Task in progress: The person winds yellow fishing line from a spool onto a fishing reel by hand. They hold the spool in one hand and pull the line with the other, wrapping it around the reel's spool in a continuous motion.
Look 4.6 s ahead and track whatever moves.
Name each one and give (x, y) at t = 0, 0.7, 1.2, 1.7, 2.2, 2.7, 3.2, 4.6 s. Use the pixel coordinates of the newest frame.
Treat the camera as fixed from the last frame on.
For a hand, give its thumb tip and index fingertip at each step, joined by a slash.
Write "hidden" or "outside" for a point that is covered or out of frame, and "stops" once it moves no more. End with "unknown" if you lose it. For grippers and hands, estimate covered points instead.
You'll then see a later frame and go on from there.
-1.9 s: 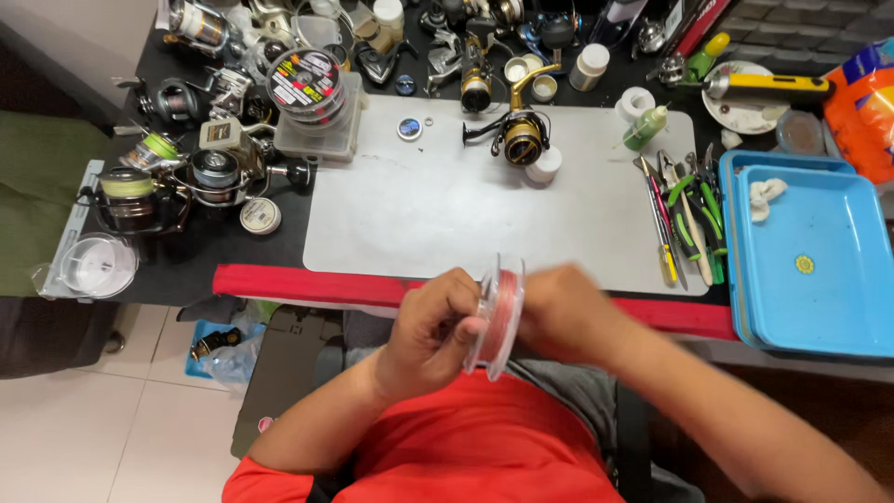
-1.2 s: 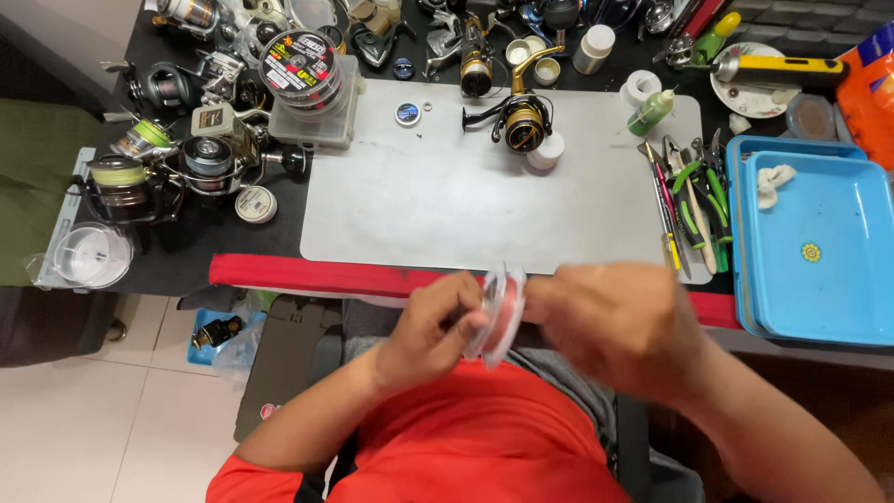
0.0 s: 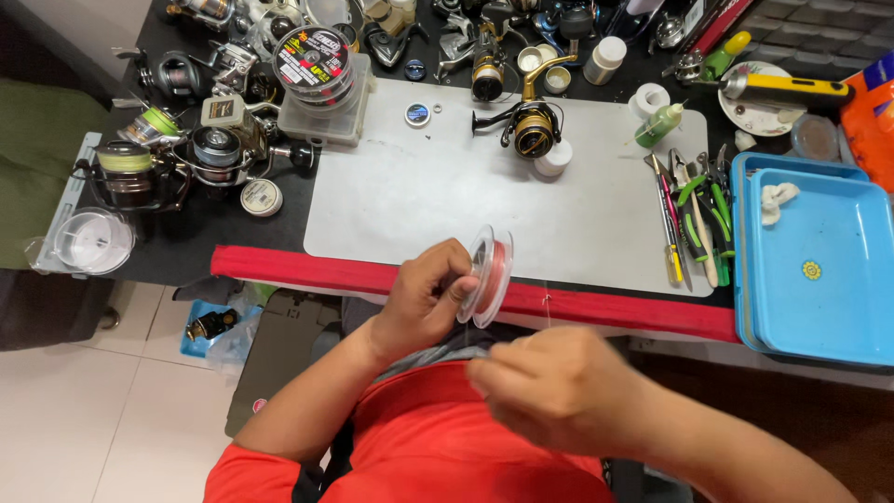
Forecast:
clear plastic line spool: (487, 277) (491, 327) (481, 275) (479, 274) (493, 298) (507, 320) (502, 346) (494, 352)
thin yellow fishing line: (467, 340) (466, 331) (465, 326) (460, 347) (481, 326) (501, 306) (522, 286) (518, 285)
left hand: (472, 281)/(467, 288) (472, 335)/(466, 337) (461, 280)/(457, 288) (462, 279)/(453, 287) (472, 301)/(468, 306) (486, 322)/(481, 326) (482, 351)/(475, 353) (471, 360)/(465, 359)
right hand: (482, 388)/(479, 378) (500, 314)/(511, 311) (478, 358)/(474, 351) (473, 396)/(470, 392) (524, 354)/(509, 354) (563, 261)/(553, 260) (546, 258)/(543, 267) (543, 251)/(537, 247)

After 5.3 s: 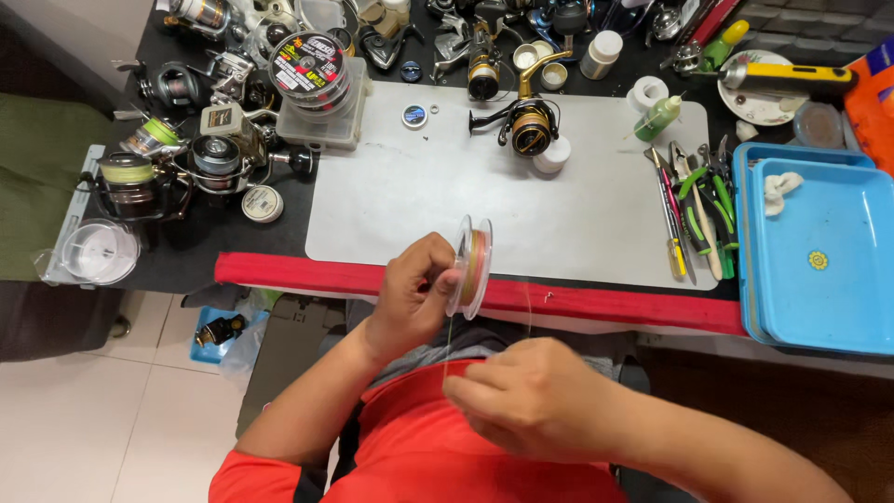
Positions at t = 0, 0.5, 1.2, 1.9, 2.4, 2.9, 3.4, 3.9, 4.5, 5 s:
clear plastic line spool: (474, 267) (484, 293) (448, 303) (487, 341) (491, 324) (479, 303) (491, 284) (493, 266) (512, 246) (478, 222)
thin yellow fishing line: (448, 345) hidden hidden (508, 280) (502, 258) hidden hidden hidden hidden hidden
left hand: (452, 274)/(448, 284) (464, 296)/(460, 304) (430, 312)/(427, 317) (466, 348)/(459, 351) (474, 328)/(469, 333) (463, 312)/(459, 316) (474, 286)/(473, 298) (478, 267)/(482, 282) (502, 243)/(495, 261) (465, 224)/(463, 240)
right hand: (464, 398)/(459, 393) (497, 368)/(488, 354) (470, 349)/(427, 329) (528, 251)/(524, 255) (515, 242)/(515, 242) (501, 271)/(495, 262) (518, 244)/(514, 242) (511, 290)/(503, 288) (544, 228)/(542, 235) (474, 295)/(481, 301)

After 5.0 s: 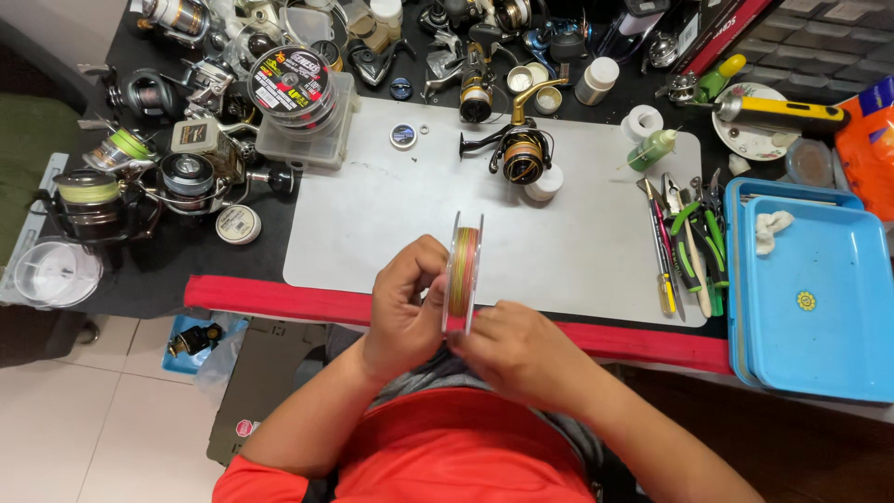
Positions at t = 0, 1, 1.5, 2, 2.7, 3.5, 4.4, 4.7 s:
clear plastic line spool: (462, 274) (488, 363) (490, 343) (479, 298) (482, 314) (493, 354) (495, 323) (503, 348)
thin yellow fishing line: hidden (501, 297) (483, 331) (463, 369) (471, 376) hidden hidden hidden
left hand: (448, 278)/(446, 290) (466, 368)/(462, 372) (472, 347)/(466, 352) (460, 302)/(455, 311) (461, 319)/(458, 327) (473, 360)/(466, 362) (474, 327)/(473, 332) (478, 357)/(473, 356)
right hand: (456, 345)/(463, 350) (517, 275)/(518, 279) (522, 316)/(519, 309) (473, 408)/(475, 400) (483, 414)/(490, 402) (529, 291)/(529, 294) (477, 397)/(475, 392) (560, 325)/(546, 324)

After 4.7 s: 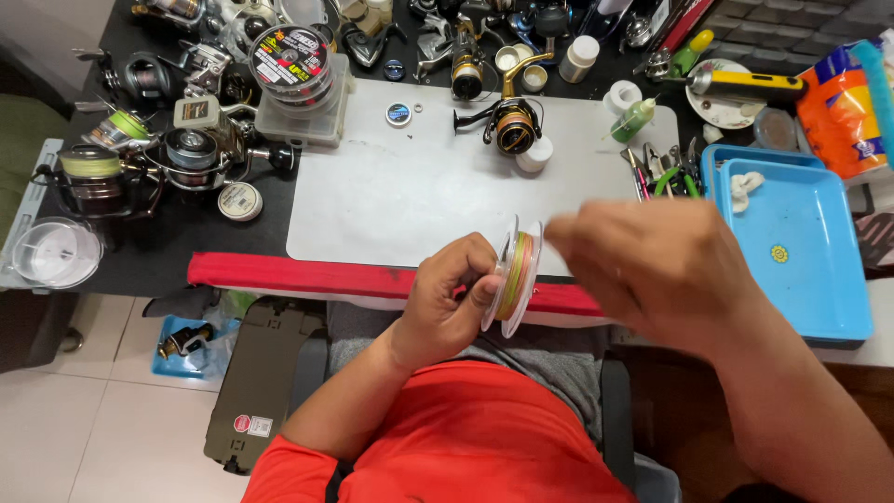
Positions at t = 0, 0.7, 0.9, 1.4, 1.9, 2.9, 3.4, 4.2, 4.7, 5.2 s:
clear plastic line spool: (515, 275) (512, 261) (503, 240) (508, 251) (514, 256) (506, 246) (500, 240) (504, 255) (500, 255) (500, 249)
thin yellow fishing line: hidden hidden hidden hidden hidden (492, 309) (475, 320) hidden hidden hidden
left hand: (494, 280)/(487, 289) (491, 265)/(487, 275) (486, 239)/(483, 258) (489, 256)/(484, 269) (496, 258)/(491, 270) (492, 246)/(487, 261) (483, 242)/(477, 257) (487, 259)/(481, 270) (487, 257)/(480, 269) (487, 250)/(479, 264)
right hand: (569, 242)/(556, 243) (531, 197)/(525, 193) (489, 313)/(503, 306) (536, 213)/(517, 200) (560, 186)/(553, 191) (515, 344)/(517, 344) (481, 369)/(501, 366) (558, 183)/(549, 187) (554, 234)/(559, 247) (524, 327)/(522, 328)

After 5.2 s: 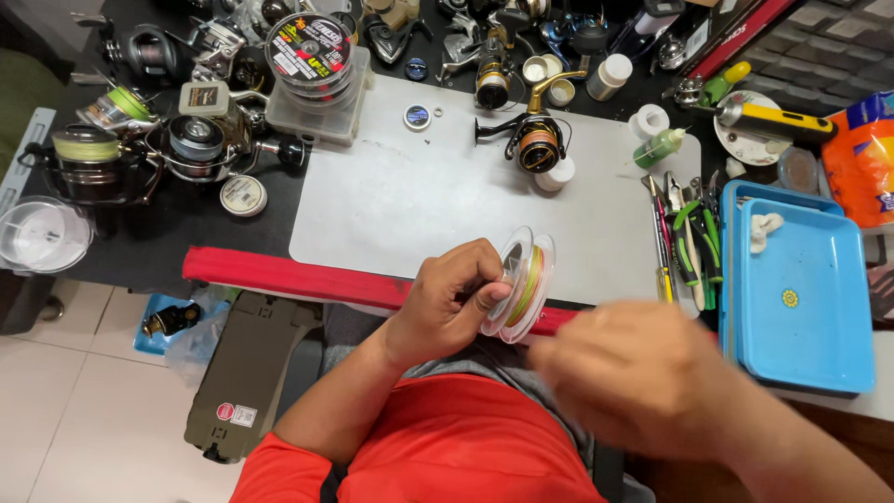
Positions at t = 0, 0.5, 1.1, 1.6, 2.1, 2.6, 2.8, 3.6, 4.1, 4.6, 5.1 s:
clear plastic line spool: (521, 285) (520, 282) (519, 286) (511, 283) (511, 278) (510, 278) (521, 307) (508, 281) (507, 287) (517, 302) (522, 303)
thin yellow fishing line: hidden (508, 352) (503, 355) (498, 357) (487, 352) (478, 356) hidden hidden hidden hidden hidden
left hand: (508, 287)/(496, 297) (503, 284)/(493, 293) (501, 289)/(491, 298) (498, 281)/(485, 294) (493, 281)/(485, 288) (492, 280)/(484, 290) (500, 311)/(492, 314) (492, 283)/(481, 296) (497, 287)/(483, 300) (499, 306)/(488, 313) (503, 310)/(489, 314)
right hand: (544, 380)/(540, 377) (533, 370)/(539, 372) (550, 368)/(539, 350) (522, 401)/(513, 383) (497, 408)/(494, 389) (481, 407)/(486, 392) (572, 243)/(558, 241) (476, 371)/(473, 366) (490, 332)/(495, 325) (497, 337)/(511, 323) (500, 334)/(510, 316)

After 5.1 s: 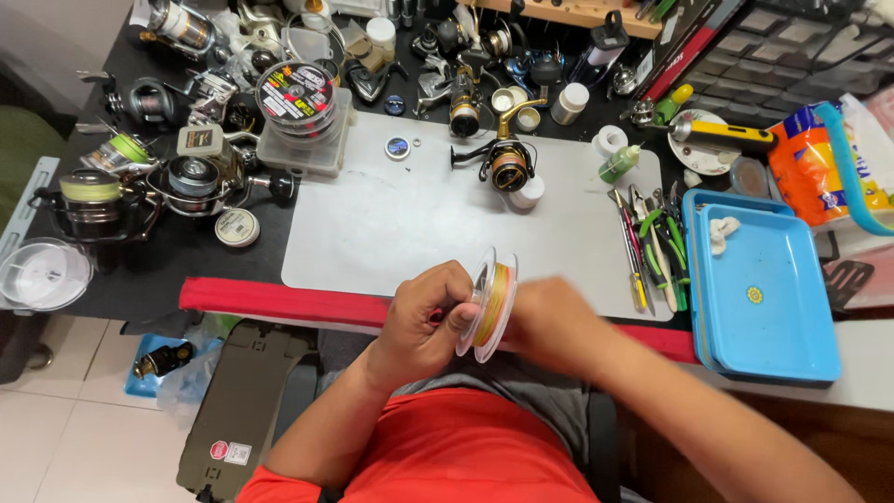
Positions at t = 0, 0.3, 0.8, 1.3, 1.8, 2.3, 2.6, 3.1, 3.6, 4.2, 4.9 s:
right hand: (479, 342)/(488, 324) (540, 287)/(536, 282) (547, 311)/(532, 296) (541, 350)/(520, 329) (505, 383)/(492, 376) (491, 384)/(479, 379) (472, 328)/(487, 319) (483, 333)/(505, 315) (500, 312)/(511, 314) (471, 387)/(462, 382) (542, 301)/(551, 309)

